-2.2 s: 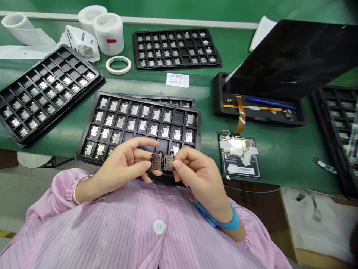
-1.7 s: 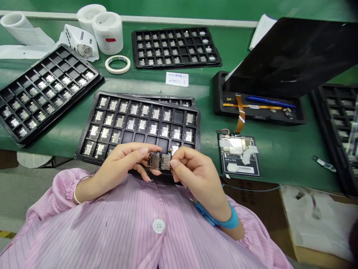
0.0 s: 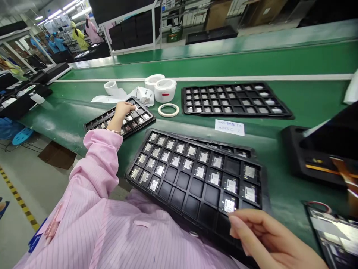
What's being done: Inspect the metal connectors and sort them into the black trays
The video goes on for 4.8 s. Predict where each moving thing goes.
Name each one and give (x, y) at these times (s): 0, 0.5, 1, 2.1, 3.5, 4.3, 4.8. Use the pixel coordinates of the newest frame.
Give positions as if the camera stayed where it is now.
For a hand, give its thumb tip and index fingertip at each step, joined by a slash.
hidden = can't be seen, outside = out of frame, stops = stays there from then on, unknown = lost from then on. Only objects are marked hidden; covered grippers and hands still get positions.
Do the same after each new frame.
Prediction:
small metal connector: (215, 178) (215, 178) (215, 178) (221, 183) (230, 211) (223, 210) (222, 210)
small metal connector: (250, 194) (250, 194) (250, 194) (259, 200) (249, 219) (242, 218) (239, 218)
left hand: (136, 103)/(134, 106) (138, 108)/(135, 109) (142, 112)/(141, 110) (219, 183)/(216, 180) (230, 210)/(219, 198) (220, 205)/(213, 197) (219, 205)/(211, 196)

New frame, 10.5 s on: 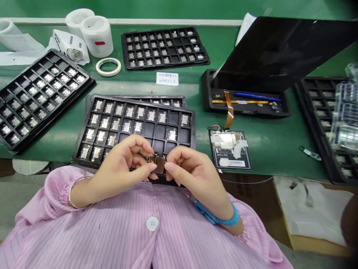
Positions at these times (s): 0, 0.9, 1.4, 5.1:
left hand: (158, 165)/(149, 154) (150, 161)/(146, 156) (150, 161)/(146, 155) (63, 80)/(65, 74)

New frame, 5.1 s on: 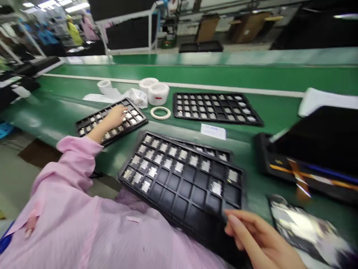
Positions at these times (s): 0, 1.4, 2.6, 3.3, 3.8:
small metal connector: (179, 167) (196, 190) (200, 205) (181, 205) (159, 192)
small metal connector: (216, 188) (215, 201) (214, 214) (292, 245) (349, 268)
left hand: (129, 116)/(130, 112) (199, 185)/(199, 184) (211, 206)/(210, 202) (192, 208)/(181, 200) (166, 199)/(158, 187)

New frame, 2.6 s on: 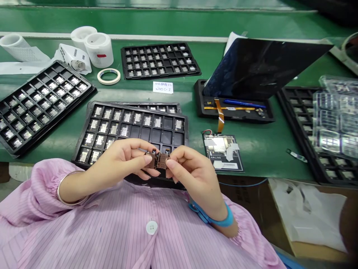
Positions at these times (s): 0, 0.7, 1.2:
small metal connector: (150, 159) (137, 164) (119, 160)
small metal connector: (163, 161) (212, 158) (238, 156)
left hand: (158, 157)/(159, 152) (146, 164)/(140, 160) (127, 164)/(121, 156)
right hand: (166, 159)/(173, 168) (274, 129)/(267, 119) (239, 168)/(231, 162)

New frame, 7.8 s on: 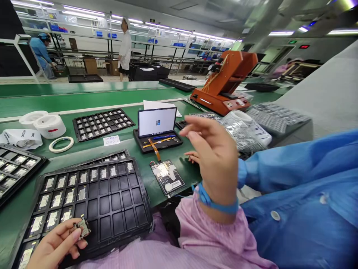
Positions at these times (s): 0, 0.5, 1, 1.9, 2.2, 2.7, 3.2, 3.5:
small metal connector: hidden (88, 230) (85, 218) (83, 217) stops

